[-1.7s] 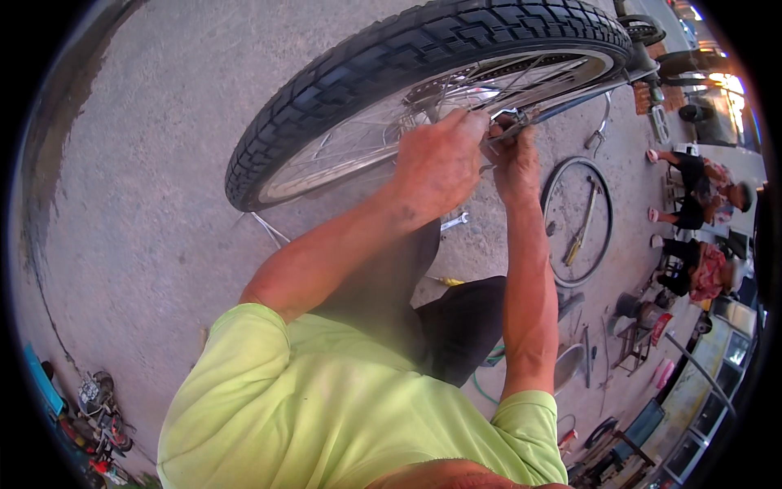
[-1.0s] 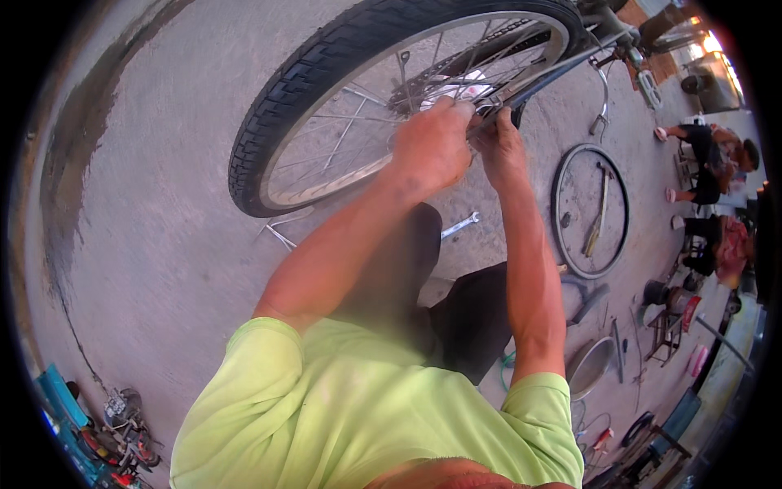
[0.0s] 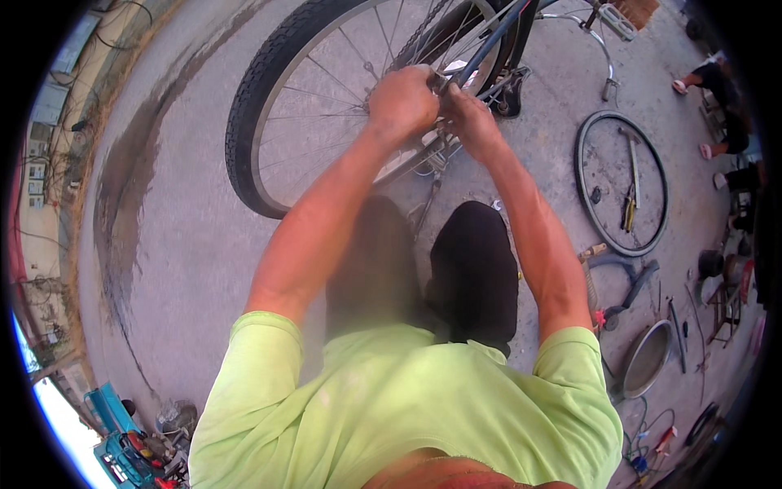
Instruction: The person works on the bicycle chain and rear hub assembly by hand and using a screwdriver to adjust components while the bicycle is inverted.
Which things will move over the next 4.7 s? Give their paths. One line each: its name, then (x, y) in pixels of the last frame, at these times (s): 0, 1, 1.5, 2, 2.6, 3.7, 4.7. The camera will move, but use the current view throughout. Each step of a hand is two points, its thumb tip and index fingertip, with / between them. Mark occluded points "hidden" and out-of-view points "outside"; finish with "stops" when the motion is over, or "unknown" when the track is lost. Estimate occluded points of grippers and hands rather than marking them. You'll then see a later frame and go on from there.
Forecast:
yellow-handled screwdriver: (498, 274) (498, 274) (501, 265) (496, 153) (493, 141) (502, 122) (505, 132)
left hand: (433, 98)/(432, 83) (407, 92)/(412, 72) (419, 95)/(416, 76) (424, 93)/(429, 81) (423, 92)/(429, 81) (427, 93)/(430, 82) (433, 92)/(433, 81)
right hand: (454, 87)/(437, 90) (510, 256)/(514, 252) (509, 279)/(514, 277) (512, 182)/(505, 159) (509, 168)/(502, 147) (520, 154)/(521, 125) (534, 155)/(519, 165)

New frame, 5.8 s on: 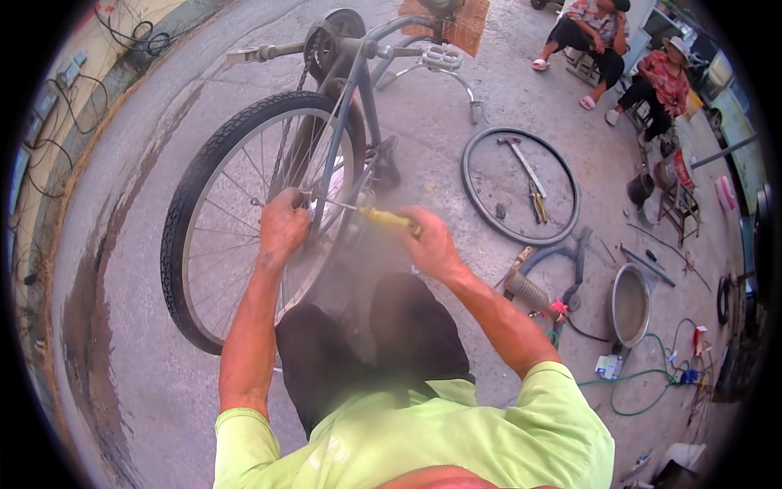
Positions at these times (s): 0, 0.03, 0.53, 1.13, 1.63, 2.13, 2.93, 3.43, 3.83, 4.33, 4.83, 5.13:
yellow-handled screwdriver: (369, 214) (369, 211) (367, 208) (378, 207) (378, 205) (377, 205) (379, 199) (370, 208) (375, 209) (377, 207) (373, 213) (374, 206)
left hand: (297, 211)/(300, 198) (297, 211)/(300, 197) (295, 209)/(296, 183) (301, 207)/(303, 186) (299, 206)/(301, 185) (301, 208)/(303, 186) stops
right hand: (396, 226)/(401, 211) (396, 226)/(401, 209) (394, 222)/(399, 207) (404, 213)/(404, 209) (407, 210)/(410, 207) (405, 216)/(405, 209) (414, 206)/(411, 197) (406, 218)/(406, 192) (407, 211)/(392, 228) (401, 210)/(393, 219) (391, 219)/(390, 224) (390, 208)/(389, 202)

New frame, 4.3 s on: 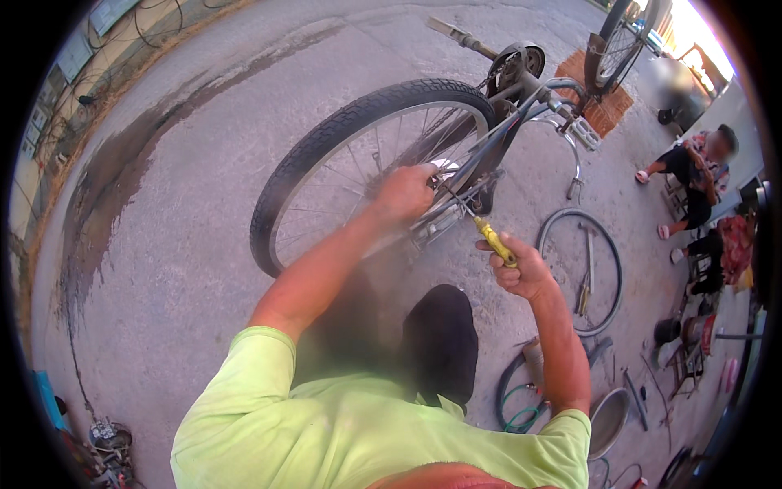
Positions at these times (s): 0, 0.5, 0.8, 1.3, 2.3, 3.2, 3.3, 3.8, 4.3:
right hand: (501, 239)/(488, 243) (489, 242)/(482, 245) (494, 232)/(492, 227) (494, 234)/(494, 226) (495, 240)/(496, 223) (490, 239)/(492, 233) (498, 233)/(499, 224) (494, 233)/(495, 225) (491, 237)/(482, 247)

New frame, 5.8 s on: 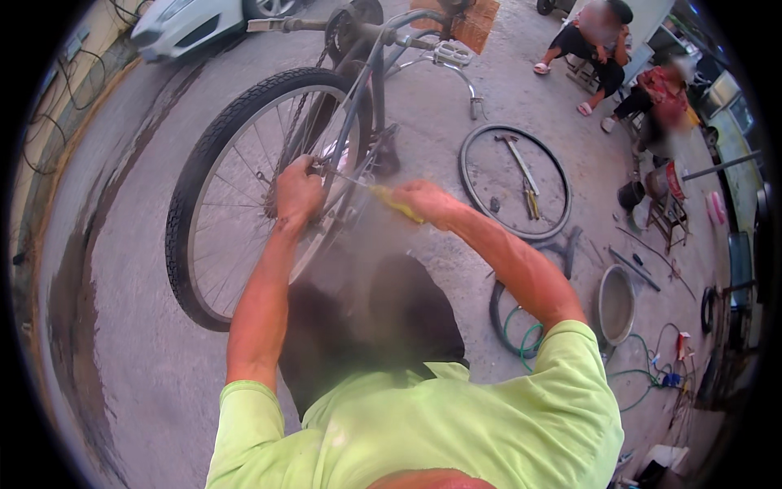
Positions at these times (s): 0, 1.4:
right hand: (386, 197)/(388, 208) (410, 173)/(401, 188)

